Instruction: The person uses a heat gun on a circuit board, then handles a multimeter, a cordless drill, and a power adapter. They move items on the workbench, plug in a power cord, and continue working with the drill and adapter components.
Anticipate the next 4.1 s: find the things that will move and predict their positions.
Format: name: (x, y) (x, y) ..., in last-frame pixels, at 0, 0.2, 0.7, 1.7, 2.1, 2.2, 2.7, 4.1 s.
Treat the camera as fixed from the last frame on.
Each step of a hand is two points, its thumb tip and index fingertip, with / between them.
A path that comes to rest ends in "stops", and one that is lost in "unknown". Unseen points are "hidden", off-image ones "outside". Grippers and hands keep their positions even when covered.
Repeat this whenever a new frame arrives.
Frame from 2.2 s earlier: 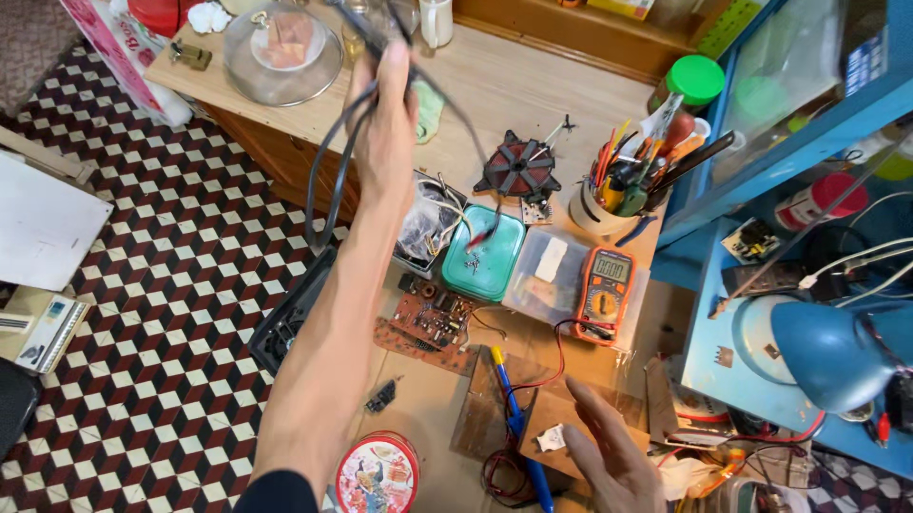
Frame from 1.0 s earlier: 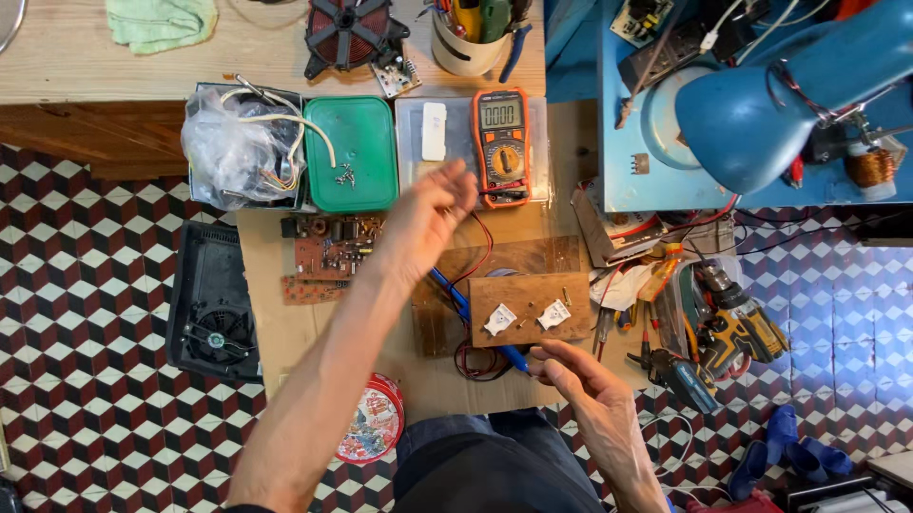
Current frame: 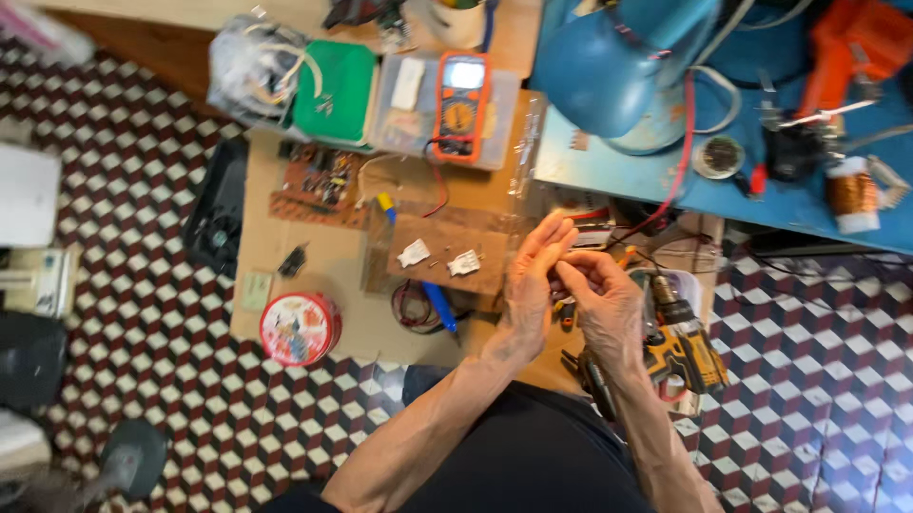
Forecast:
yellow and black cordless drill: (682, 351) (682, 351) (682, 351) (682, 351) (682, 351) (701, 341) (712, 355) (806, 378)
white plastic tub of hand tools: (659, 306) (659, 306) (659, 306) (659, 306) (659, 306) (659, 306) (659, 306) (678, 315)
small brass plug pin: hidden hidden (448, 252) (472, 243) stops
left hand: (548, 242)/(552, 214) (474, 266)/(473, 239) (376, 255)/(371, 245) (423, 299)/(397, 279) (477, 338)/(460, 314) (489, 339)/(474, 315) (525, 365)/(521, 341) (627, 340)/(619, 339)
right hand: (561, 266)/(558, 259) (510, 272)/(509, 269) (453, 257)/(453, 248) (632, 342)/(630, 336) (673, 353)/(703, 374) (664, 347)/(700, 369) (680, 367)/(682, 372) (787, 401)/(792, 401)

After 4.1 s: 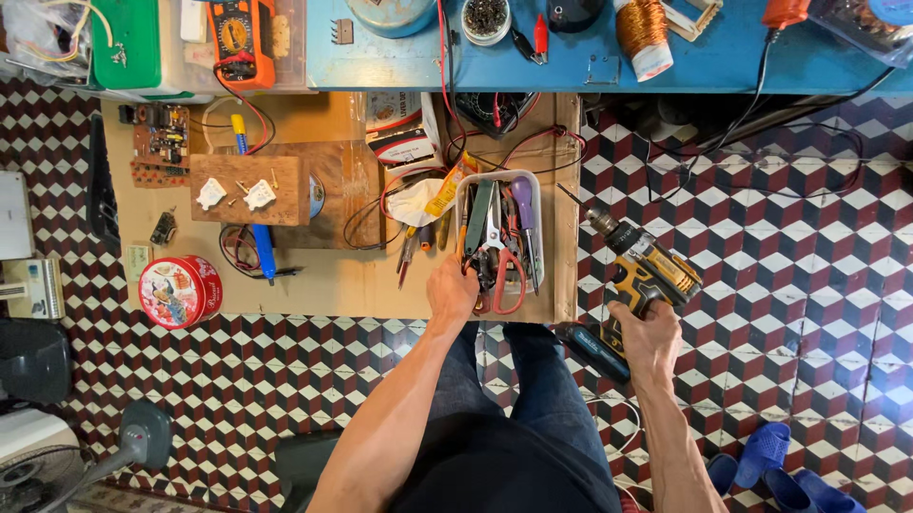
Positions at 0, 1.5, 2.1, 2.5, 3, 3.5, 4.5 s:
yellow and black cordless drill: (645, 278) (569, 164) stops
black power adapter with white label: hidden (455, 300) (395, 277) (386, 283) stops
crumpled white tissue: (414, 201) (414, 201) (414, 201) (415, 197) (539, 178) (531, 205) (484, 257)
orange plastic packet: (449, 185) (449, 185) (449, 185) (472, 151) (521, 159) (500, 136) (500, 136)
left hand: (468, 267)/(463, 268) (451, 317)/(435, 306) (385, 292)/(364, 289) (380, 299)/(354, 288) (407, 258)/(402, 247) (460, 263)/(451, 237) (463, 235)/(480, 219)
right hand: (614, 306)/(634, 305) (563, 291)/(569, 280) (458, 267)/(459, 247) (420, 203)/(420, 196) (526, 180)/(532, 179) (523, 206)/(522, 178) (649, 242)/(633, 230)

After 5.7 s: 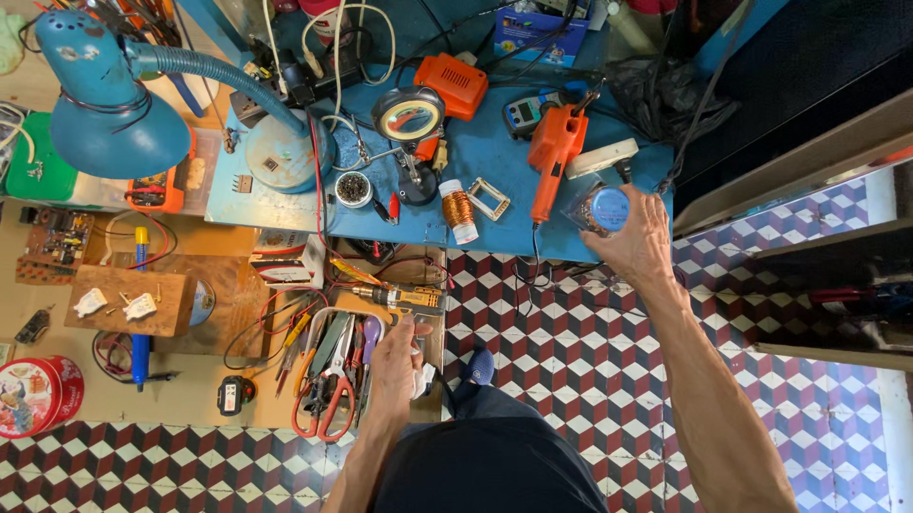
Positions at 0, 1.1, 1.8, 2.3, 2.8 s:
crumpled white tissue: (422, 379) (436, 380) (410, 397) (401, 383) (390, 367)
clear jar with blue lid: (605, 211) (441, 323) (410, 347) (402, 326) (389, 305)
orange soldering gun: (556, 147) (556, 147) (568, 136) (593, 118) (565, 126)
left hand: (406, 320)/(428, 332) (433, 317)/(420, 292) (395, 343)/(416, 344) (390, 321)/(412, 334) (385, 303)/(404, 305)
right hand: (584, 235)/(620, 189) (451, 349)/(462, 269) (567, 188)/(592, 169) (585, 170)/(609, 150) (548, 51)/(544, 56)

